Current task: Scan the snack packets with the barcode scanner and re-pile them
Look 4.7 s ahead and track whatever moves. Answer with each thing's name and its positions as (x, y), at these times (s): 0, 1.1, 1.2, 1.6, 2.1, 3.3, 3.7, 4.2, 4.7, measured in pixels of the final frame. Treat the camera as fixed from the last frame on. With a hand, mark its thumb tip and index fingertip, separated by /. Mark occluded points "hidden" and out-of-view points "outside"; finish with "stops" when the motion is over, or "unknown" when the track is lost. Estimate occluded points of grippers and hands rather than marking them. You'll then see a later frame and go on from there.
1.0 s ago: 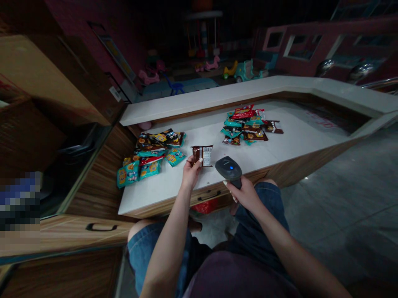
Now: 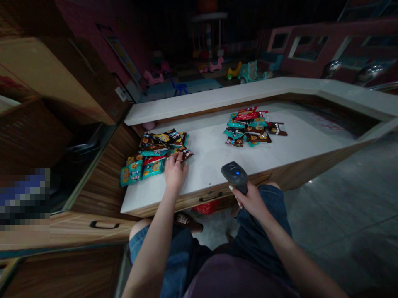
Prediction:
handheld barcode scanner: (235, 175) (249, 174) (246, 174) (236, 174) (237, 175) (246, 173) (255, 172) (247, 174) (234, 177)
red snack packet: (247, 113) (235, 114) (223, 124) (209, 152) (209, 154) (179, 164) stops
black snack packet: hidden hidden hidden hidden hidden hidden hidden (226, 148) (215, 153)
left hand: (185, 163)/(184, 153) (229, 121)/(228, 117) (217, 130)/(216, 129) (199, 154)/(200, 156) (200, 155)/(202, 158) (229, 136)/(230, 124) (246, 121)/(248, 113) (212, 150)/(209, 156) (206, 155)/(203, 160)
right hand: (230, 187)/(234, 189) (244, 184)/(248, 187) (240, 185)/(244, 188) (232, 186)/(235, 187) (231, 186)/(236, 188) (241, 184)/(245, 187) (248, 181)/(253, 185) (241, 184)/(245, 188) (231, 188)/(234, 189)

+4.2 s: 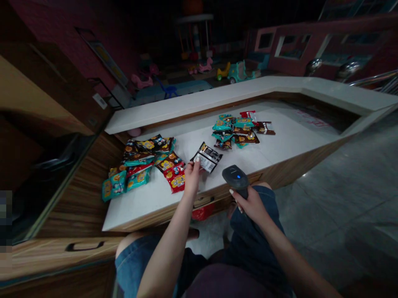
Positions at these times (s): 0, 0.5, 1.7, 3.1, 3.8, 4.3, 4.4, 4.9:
handheld barcode scanner: (236, 180) (223, 183) (230, 182) (228, 178) (225, 175) (230, 179) (231, 178) (239, 175)
black snack packet: (207, 157) (200, 161) (185, 150) stops
teal snack packet: (222, 127) (222, 127) (222, 127) (201, 160) (203, 162) (183, 150) (183, 149) (182, 147)
left hand: (199, 157)/(197, 163) (193, 161)/(192, 167) (188, 153)/(192, 147) (201, 161)/(196, 158) (203, 165)/(199, 158) (185, 156)/(184, 146) (187, 156)/(183, 146) (221, 138)/(222, 125)
right hand: (230, 191)/(235, 193) (220, 196)/(224, 196) (227, 195)/(230, 195) (224, 191)/(227, 191) (221, 188)/(225, 188) (225, 191)/(230, 192) (227, 191)/(231, 192) (234, 187)/(238, 188)

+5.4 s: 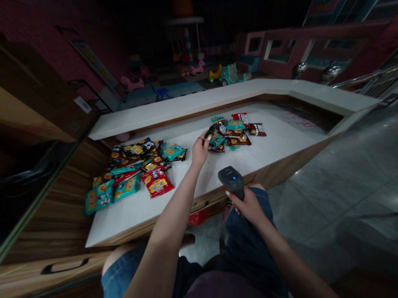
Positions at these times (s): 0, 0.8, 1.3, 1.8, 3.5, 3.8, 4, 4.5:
handheld barcode scanner: (231, 180) (225, 184) (226, 184) (228, 183) (220, 179) (220, 179) (223, 181) (225, 183)
black snack packet: (211, 132) (199, 162) (194, 161) (168, 150) (169, 153) (169, 153) (169, 153) hidden
teal snack packet: (217, 139) (217, 139) (217, 139) (217, 139) hidden (200, 159) (190, 155) (167, 145)
left hand: (208, 139)/(209, 135) (196, 166)/(192, 162) (188, 163)/(183, 158) (180, 156)/(176, 147) unknown
right hand: (227, 193)/(232, 194) (220, 197)/(225, 196) (221, 197)/(226, 197) (223, 196)/(228, 197) (216, 194)/(221, 194) (216, 195)/(221, 195) (218, 196)/(224, 197) (221, 197)/(226, 197)

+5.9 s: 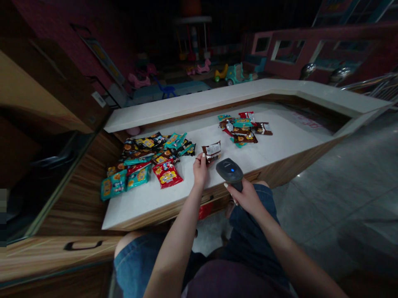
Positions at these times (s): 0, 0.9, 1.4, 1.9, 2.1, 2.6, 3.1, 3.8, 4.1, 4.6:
handheld barcode scanner: (230, 173) (231, 172) (229, 175) (242, 171) (250, 171) (247, 172) (244, 173) (244, 175) (242, 176) (230, 176)
brown snack packet: (211, 151) (205, 153) (156, 158) (157, 154) stops
teal snack packet: (243, 123) (243, 123) (243, 123) (243, 123) (243, 123) (241, 123) (235, 125) (228, 141) (214, 144) (207, 158)
left hand: (204, 153)/(207, 153) (196, 157)/(199, 157) (163, 164)/(162, 160) (226, 140)/(228, 129) (241, 128)/(243, 117) (237, 130)/(239, 127) (238, 132)/(234, 129) (230, 150)/(229, 137) (217, 150)/(211, 145) (202, 161)/(200, 159)
right hand: (225, 185)/(230, 186) (225, 185)/(230, 186) (224, 187)/(229, 189) (237, 182)/(241, 185) (244, 180)/(249, 186) unknown

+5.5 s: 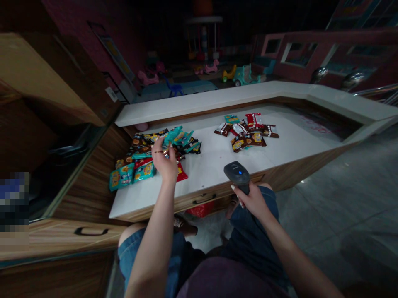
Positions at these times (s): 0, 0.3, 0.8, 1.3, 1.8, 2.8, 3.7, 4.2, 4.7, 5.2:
handheld barcode scanner: (238, 175) (238, 176) (245, 176) (246, 175) (240, 174) (242, 175) (247, 174) (249, 174) (258, 173) (246, 174)
teal snack packet: (172, 137) (170, 143) (170, 147) stops
brown snack packet: (240, 143) (240, 143) (240, 143) (226, 144) (212, 153) (199, 158) (193, 158) stops
brown snack packet: (256, 139) (256, 139) (256, 139) (256, 139) (256, 139) (256, 139) (256, 139) (256, 139) (255, 137) (218, 147)
left hand: (171, 149)/(165, 139) (175, 151)/(168, 139) (236, 153)/(233, 139) (224, 148)/(224, 145) (205, 152)/(203, 151) (200, 163)/(204, 160) (250, 147)/(253, 136) (247, 149)/(247, 141) (249, 146)/(253, 136) (215, 148)/(214, 146)
right hand: (232, 186)/(236, 188) (232, 187)/(237, 189) (239, 185)/(244, 189) (240, 186)/(246, 189) (235, 185)/(239, 187) (235, 185)/(241, 189) unknown

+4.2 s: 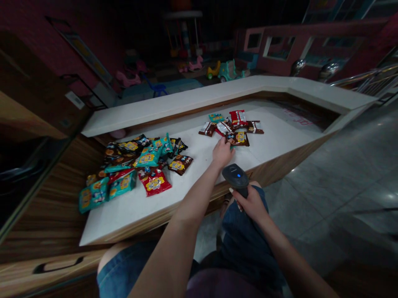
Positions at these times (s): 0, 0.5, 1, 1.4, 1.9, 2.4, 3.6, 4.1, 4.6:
handheld barcode scanner: (236, 178) (245, 176) (232, 179) (218, 183) (215, 185) (219, 183) (242, 177) (227, 180) (222, 181)
brown snack packet: (239, 138) (240, 137) (200, 152) (193, 161) (194, 161) (191, 157) (181, 160) stops
teal snack packet: (228, 146) (228, 146) (228, 146) (228, 146) (228, 146) (228, 146) (234, 139) (205, 156) (204, 157)
left hand: (233, 149)/(233, 141) (235, 146)/(239, 135) (199, 153)/(198, 150) (189, 163)/(187, 163) (190, 163)/(187, 164) (191, 168)/(186, 159) (235, 149)/(234, 142) (204, 158)/(201, 154) (202, 160)/(199, 154)
right hand: (230, 189)/(236, 192) (239, 186)/(245, 190) (226, 191)/(232, 194) (215, 196)/(218, 195) (211, 199)/(215, 198) (215, 198)/(218, 196) (236, 188)/(243, 193) (222, 193)/(226, 193) (218, 194)/(221, 194)

